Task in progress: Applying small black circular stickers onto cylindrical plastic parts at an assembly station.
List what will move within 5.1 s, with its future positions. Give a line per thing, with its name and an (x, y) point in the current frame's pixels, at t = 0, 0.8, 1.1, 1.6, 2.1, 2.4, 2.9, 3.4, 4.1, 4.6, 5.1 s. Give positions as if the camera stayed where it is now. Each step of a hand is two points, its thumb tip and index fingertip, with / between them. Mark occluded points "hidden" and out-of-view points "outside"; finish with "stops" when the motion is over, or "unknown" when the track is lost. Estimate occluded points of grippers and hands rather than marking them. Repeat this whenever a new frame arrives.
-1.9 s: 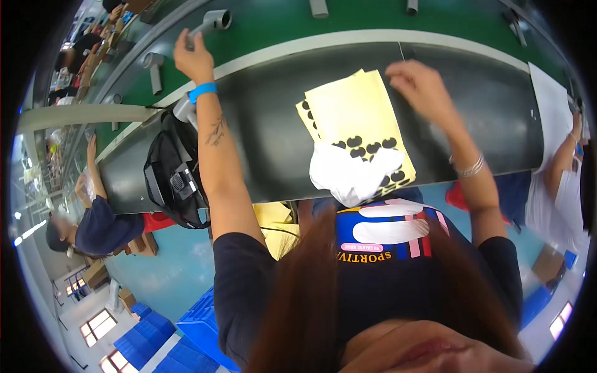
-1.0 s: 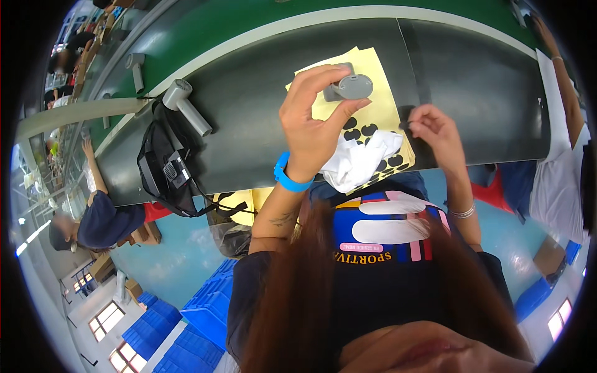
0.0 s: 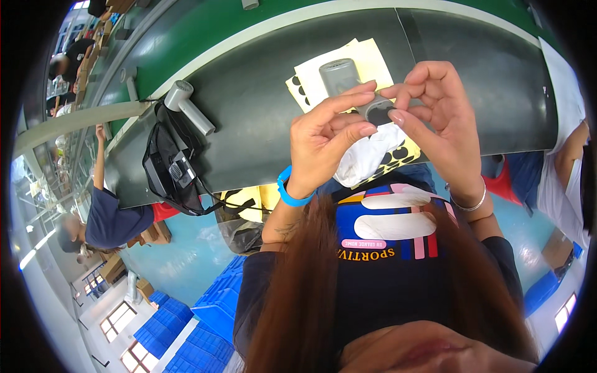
gray handheld fan body: (349, 85) (358, 83) (356, 76) (347, 80) (312, 86) (278, 100) (279, 97) (289, 8) outside outside outside
gray handheld fan body: (130, 82) (130, 82) (130, 82) (130, 82) (130, 82) (130, 82) (130, 82) (130, 82) (168, 31) (248, 39) (333, 49)
black oval sticker: (379, 116) (382, 117) (383, 115) (386, 119) (378, 121) (352, 101) (346, 107) (356, 48) hidden hidden hidden
left hand: (369, 128)/(368, 95) (372, 129)/(370, 98) (374, 127)/(373, 98) (377, 130)/(373, 102) (368, 128)/(368, 102) (348, 115)/(344, 85) (349, 112)/(341, 93) (314, 30)/(317, 28) (161, 35)/(146, 44) (217, 44)/(187, 20) (319, 63)/(299, 29)
right hand: (396, 114)/(406, 80) (398, 117)/(409, 83) (399, 116)/(408, 82) (403, 115)/(417, 80) (399, 116)/(404, 91) (389, 102)/(382, 86) (358, 123)/(337, 75) (344, 58)/(328, 23) outside (366, 85)/(362, 55) (371, 117)/(368, 92)

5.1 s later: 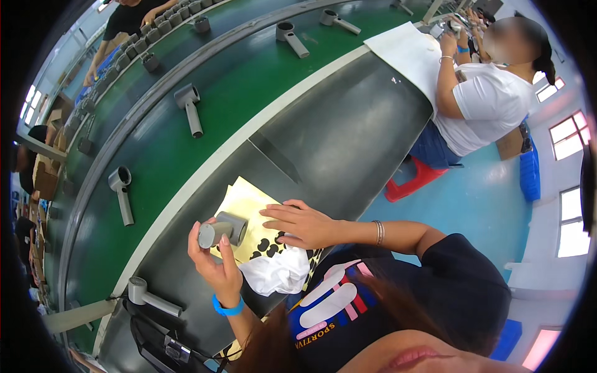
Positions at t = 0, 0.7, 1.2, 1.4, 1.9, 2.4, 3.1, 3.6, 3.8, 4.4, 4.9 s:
gray handheld fan body: (223, 230) (219, 231) (215, 241) (210, 247) (207, 271) (205, 271) (219, 275) (248, 284) (248, 280) stops
black oval sticker: hidden hidden hidden hidden hidden hidden (269, 229) (287, 246) (281, 258) (287, 259) (286, 260)
crumpled white cloth: (276, 271) (276, 271) (276, 271) (276, 271) (276, 271) (279, 279) (295, 259) stops
left hand: (222, 238)/(196, 223) (222, 243)/(195, 229) (215, 249)/(187, 237) (218, 251)/(186, 240) (224, 249)/(194, 240) (221, 238)/(193, 229) (239, 247)/(206, 238) (263, 261)/(250, 251) (274, 262)/(262, 248) (293, 272)/(271, 250) (290, 270)/(272, 249)
right hand: (281, 242)/(267, 227) (282, 240)/(269, 226) (280, 241)/(264, 228) (283, 235)/(267, 220) (276, 230)/(265, 223) (281, 262)/(272, 263) (267, 233)/(263, 228) (296, 238)/(291, 217) (291, 250)/(283, 229) (296, 252)/(289, 228) (297, 253)/(289, 230)

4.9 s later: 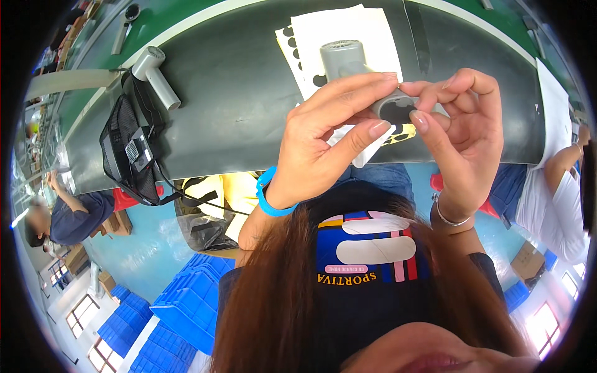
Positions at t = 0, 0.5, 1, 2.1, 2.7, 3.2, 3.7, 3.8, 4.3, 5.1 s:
gray handheld fan body: (354, 70) (358, 70) (360, 67) (360, 74) (354, 66) outside outside outside outside hidden
gray handheld fan body: outside outside outside outside outside outside outside outside outside (284, 96)
gray handheld fan body: outside outside outside outside outside outside outside outside (469, 35) (477, 76)
black oval sticker: (396, 112) (397, 114) (399, 114) (399, 119) (362, 107) hidden hidden hidden hidden hidden
left hand: (383, 130)/(390, 83) (382, 127)/(390, 85) (383, 125)/(393, 87) (390, 129)/(398, 92) (355, 116)/(360, 79) (339, 33)/(339, 22) outside outside unknown
right hand: (418, 116)/(444, 79) (420, 118)/(446, 81) (421, 117)/(447, 77) (420, 116)/(453, 82) (418, 85)/(397, 67) outside/(310, 3) outside outside (466, 58)/(480, 55) (336, 84)/(338, 74)

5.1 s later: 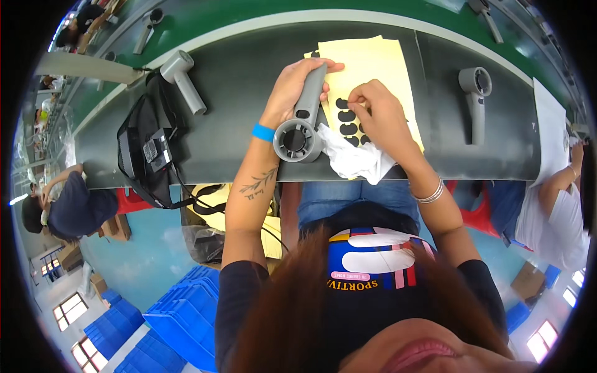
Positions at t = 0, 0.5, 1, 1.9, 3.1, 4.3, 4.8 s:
gray handheld fan body: (304, 114) (319, 123) (351, 115) (363, 119) (363, 118) (362, 122) (356, 118)
black oval sticker: (342, 104) (373, 97) (420, 156) (398, 162) (398, 162) (399, 169) (388, 157)
left hand: (319, 59)/(333, 66) (327, 61)/(334, 64) (371, 161)/(367, 109) (379, 173)/(391, 130) (382, 167)/(393, 130) (382, 171)/(394, 139) (378, 167)/(386, 134)
right hand: (353, 106)/(355, 97) (381, 104)/(384, 99) (432, 152)/(450, 132) (412, 163)/(432, 130) (413, 161)/(432, 127) (411, 165)/(432, 132) (407, 155)/(420, 124)

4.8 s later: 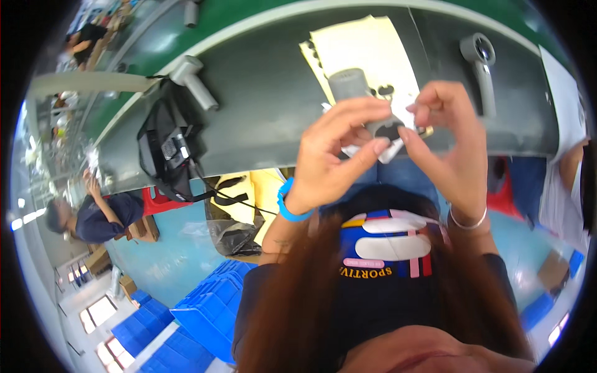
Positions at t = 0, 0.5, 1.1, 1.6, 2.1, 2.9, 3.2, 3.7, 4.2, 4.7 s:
gray handheld fan body: (360, 100) outside hidden hidden hidden hidden hidden hidden outside outside
gray handheld fan body: hidden outside hidden hidden (374, 75) (375, 96) (376, 93) (381, 90) (385, 90) (390, 92)
black oval sticker: (389, 131) outside hidden hidden hidden hidden hidden hidden hidden hidden
black oval sticker: hidden hidden (394, 101) (394, 100) (430, 115) (401, 129) (401, 129) (402, 127) (401, 129) (404, 133)
left hand: (384, 145)/(388, 111) (341, 3)/outside outside outside (377, 94)/(370, 59) (390, 138)/(395, 106) (389, 136)/(394, 105) (389, 135)/(395, 105) (389, 138)/(395, 107) (394, 143)/(398, 113)
right hand: (412, 132)/(421, 98) (385, 82)/(383, 60) (400, 104)/(401, 95) (404, 103)/(406, 97) (445, 116)/(449, 106) (418, 130)/(435, 102) (420, 129)/(436, 102) (421, 129)/(437, 101) (419, 129)/(433, 100) (425, 133)/(438, 99)

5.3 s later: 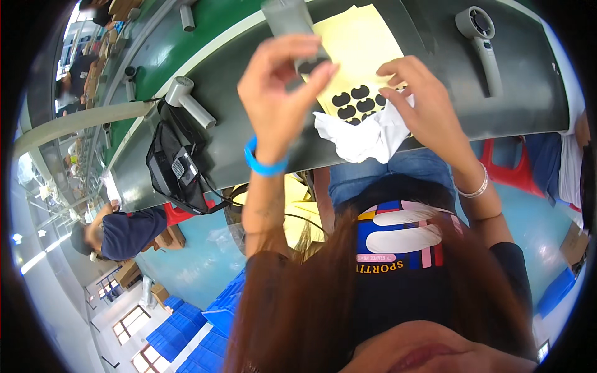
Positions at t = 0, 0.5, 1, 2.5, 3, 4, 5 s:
gray handheld fan body: (481, 46) (481, 46) (481, 46) (405, 70) (366, 83) (374, 85) (375, 86)
gray handheld fan body: (294, 30) outside hidden outside stops
black oval sticker: (360, 92) (360, 92) (357, 93) hidden (407, 131) (411, 127) (412, 130)
left hand: (331, 68)/(311, 48) outside (317, 9)/outside (397, 110)/(399, 58) (390, 132)/(380, 85) (396, 138)/(394, 93) (394, 133)/(398, 100)
right hand: (383, 94)/(386, 74) (362, 111)/(364, 101) (369, 97)/(371, 89) (413, 104)/(431, 89) (423, 123)/(438, 82) (425, 124)/(445, 76) (424, 126)/(449, 82)

